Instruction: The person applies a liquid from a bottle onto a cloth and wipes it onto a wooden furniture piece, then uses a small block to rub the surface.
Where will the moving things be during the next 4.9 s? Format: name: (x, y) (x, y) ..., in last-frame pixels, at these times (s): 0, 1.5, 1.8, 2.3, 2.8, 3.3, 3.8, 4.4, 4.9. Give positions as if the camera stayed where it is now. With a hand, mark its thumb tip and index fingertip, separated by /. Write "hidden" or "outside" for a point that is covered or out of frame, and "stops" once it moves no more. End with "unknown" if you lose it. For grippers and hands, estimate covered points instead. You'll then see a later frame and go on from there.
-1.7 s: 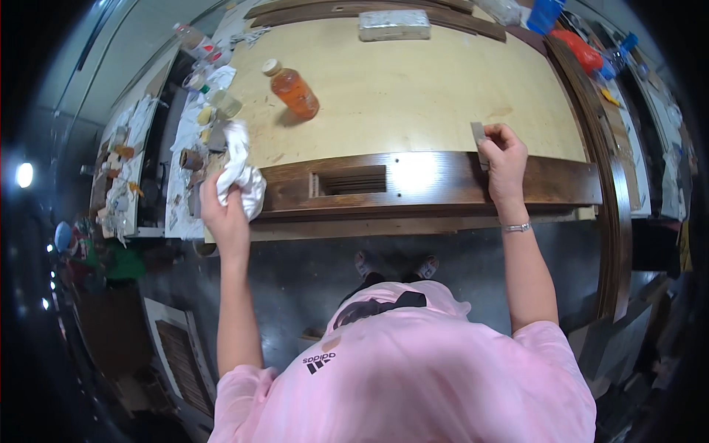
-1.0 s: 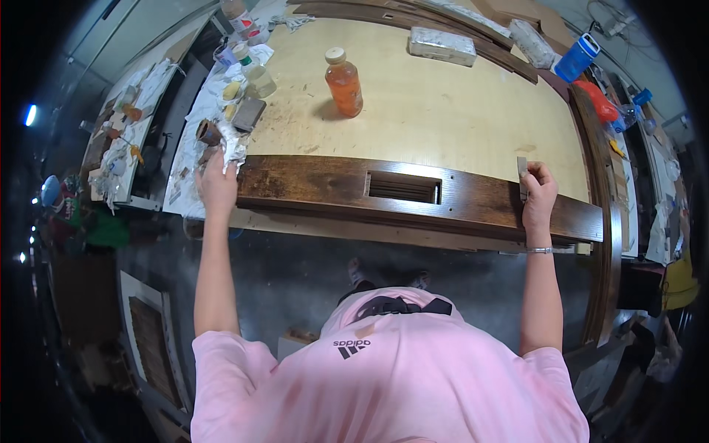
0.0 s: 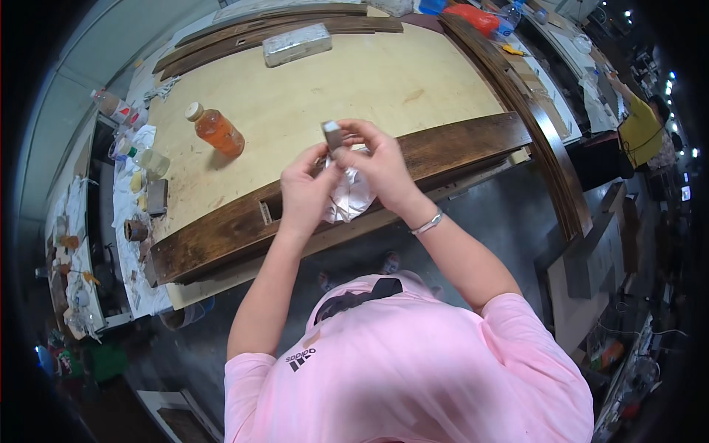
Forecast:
white cloth: (348, 190) (489, 120) (463, 138) (464, 143) (332, 206) (261, 245) (182, 274) (292, 205) (283, 208)
small gray-brown block: (332, 136) (242, 166) (245, 168) (241, 167) (245, 166) (248, 156) (165, 233) stops
left hand: (339, 160)/(334, 145) (243, 184)/(243, 182) (242, 187)/(243, 186) (241, 185)/(240, 182) (246, 183)/(244, 182) (251, 175)/(253, 170) (169, 238)/(164, 232) (190, 272)/(187, 270) (196, 298)/(187, 299)
right hand: (334, 158)/(335, 128) (495, 126)/(491, 119) (476, 160)/(473, 146) (488, 168)/(481, 145) (361, 217)/(352, 194) (262, 263)/(244, 244) (195, 289)/(179, 272) (295, 172)/(285, 157) (290, 180)/(279, 166)

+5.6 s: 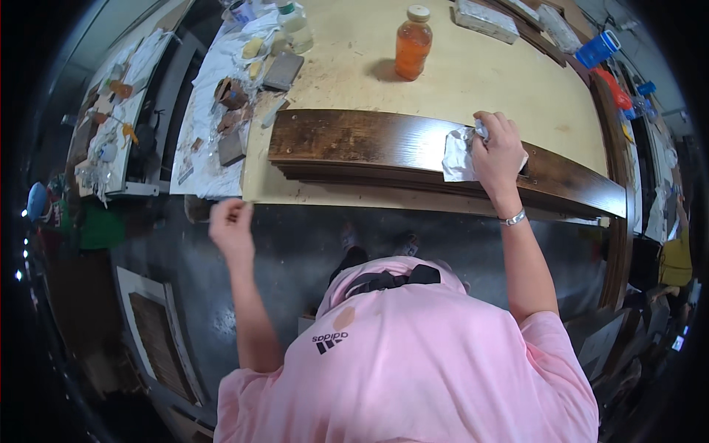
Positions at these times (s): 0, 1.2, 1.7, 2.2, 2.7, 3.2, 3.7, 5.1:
white cloth: (461, 154) (457, 154) (457, 153) (455, 154) (452, 151) (552, 216) (602, 241) (599, 227)
small dark sandpaper piece: hidden (284, 114) (285, 113) (285, 108) (286, 103) (311, 106) hidden hidden
left hand: (249, 204)/(244, 202) (300, 140)/(314, 128) (302, 134)/(310, 125) (339, 140)/(342, 134) (286, 119)/(287, 113) (308, 111)/(308, 107) (544, 173)/(545, 171) (609, 197)/(610, 195)
right hand: (480, 135)/(479, 118) (478, 136)/(477, 120) (478, 135)/(477, 121) (478, 134)/(477, 120) (457, 130)/(456, 113) (561, 202)/(561, 191) (586, 199)/(590, 192) (613, 214)/(609, 210)

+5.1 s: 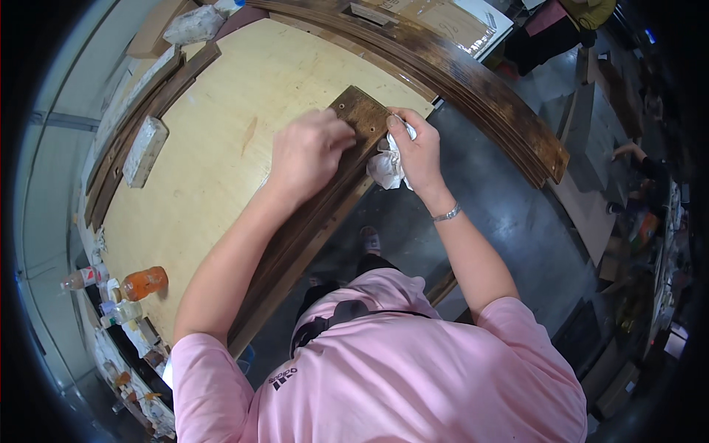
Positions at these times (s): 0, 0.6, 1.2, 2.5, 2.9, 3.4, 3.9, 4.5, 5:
white cloth: (389, 162) (384, 156) (387, 157) (406, 151) (403, 148) (216, 322) (210, 271) (284, 155) (255, 195)
small dark sandpaper piece: hidden (274, 169) (300, 174) (235, 241) hidden hidden hidden (167, 353) (167, 353)
left hand: (338, 133)/(337, 127) (272, 185)/(274, 181) (289, 188)/(287, 181) (221, 261)/(218, 257) (188, 348)/(183, 345) (181, 380)/(176, 377) (169, 365)/(172, 362) stops
right hand: (386, 120)/(386, 113) (389, 112)/(388, 116) (393, 110)/(392, 113) (400, 101)/(400, 104) (399, 105)/(407, 98) (188, 303)/(184, 296) (213, 275)/(204, 260) (282, 158)/(281, 145) (259, 197)/(255, 188)

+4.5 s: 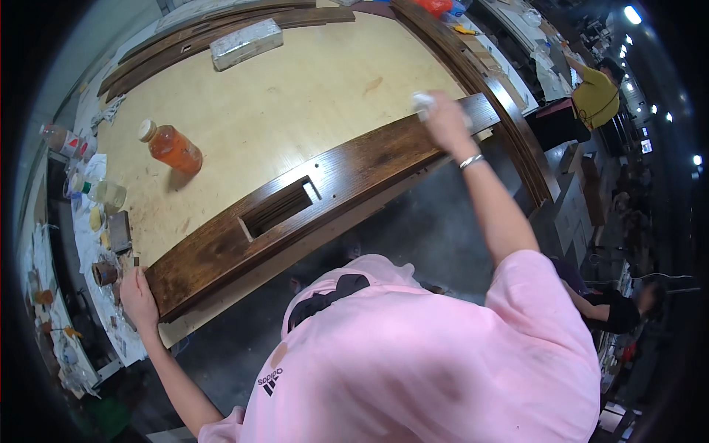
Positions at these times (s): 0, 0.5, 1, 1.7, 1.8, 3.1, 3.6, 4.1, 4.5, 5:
white cloth: (423, 105) (388, 119) (260, 211) (134, 338) (135, 340) (205, 263) (162, 304) (253, 252) (205, 282) (157, 265)
left hand: (137, 271)/(140, 270) (134, 274)/(137, 273) (203, 267)/(155, 219) (130, 344)/(115, 340) (130, 345)/(116, 341) (189, 283)/(172, 265) (179, 301)/(170, 289) (224, 279)/(221, 264) (188, 307)/(182, 295) (123, 282)/(126, 257)
right hand: (423, 106)/(424, 99) (393, 121)/(389, 114) (264, 173)/(253, 151) (361, 172)/(364, 141) (360, 170)/(363, 140) (351, 208)/(326, 142) (347, 204)/(323, 145) (343, 205)/(324, 147) (339, 206)/(321, 148) (207, 248)/(176, 202)

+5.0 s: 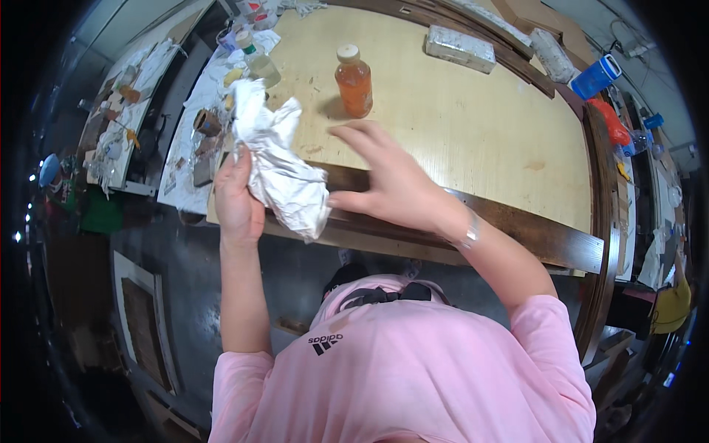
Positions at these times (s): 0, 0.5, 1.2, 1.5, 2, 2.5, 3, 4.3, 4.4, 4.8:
white cloth: (279, 164) (296, 175) (265, 181) (288, 183) (265, 198) (268, 215) (232, 190) (274, 222) (263, 233) (431, 232)
bottle of orange liquid: (353, 84) (353, 84) (308, 106) (327, 116) (325, 93) (343, 102) stops
left hand: (237, 150)/(256, 134) (286, 182)/(280, 160) (248, 164)/(245, 140) (271, 164)/(267, 132) (239, 190)/(234, 159) (262, 224)/(264, 190) (252, 184)/(253, 165) (266, 222)/(272, 198) (247, 214)/(249, 195) (384, 193)/(392, 166)
right hand: (343, 192)/(346, 135) (308, 132)/(295, 123) (319, 128)/(307, 87) (329, 129)/(308, 103) (341, 116)/(328, 79) (355, 127)/(371, 83) (422, 245)/(419, 176) (412, 239)/(413, 177) (411, 237)/(413, 176) (451, 208)/(443, 184)

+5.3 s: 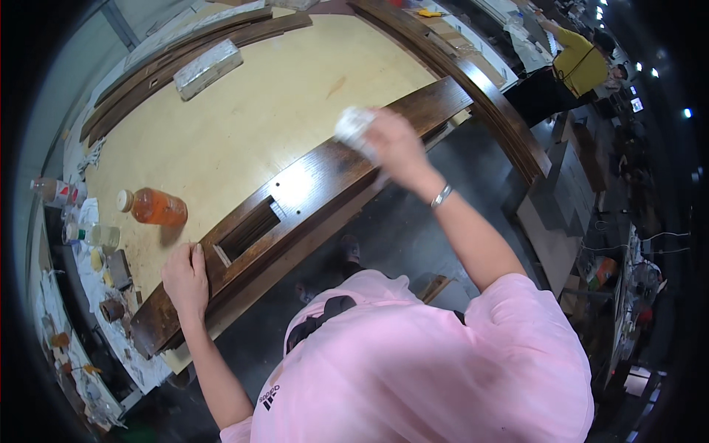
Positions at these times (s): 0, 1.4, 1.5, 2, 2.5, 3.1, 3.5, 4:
white cloth: (357, 130) (368, 139) (347, 163) (434, 102) (435, 101) (435, 100) (432, 88) (337, 180)
right hand: (367, 137)/(361, 122) (380, 153)/(376, 143) (371, 164)/(366, 149) (430, 103)/(436, 98) (424, 112)/(436, 97) (421, 114)/(433, 99) (434, 91)/(433, 88) (341, 190)/(336, 171)

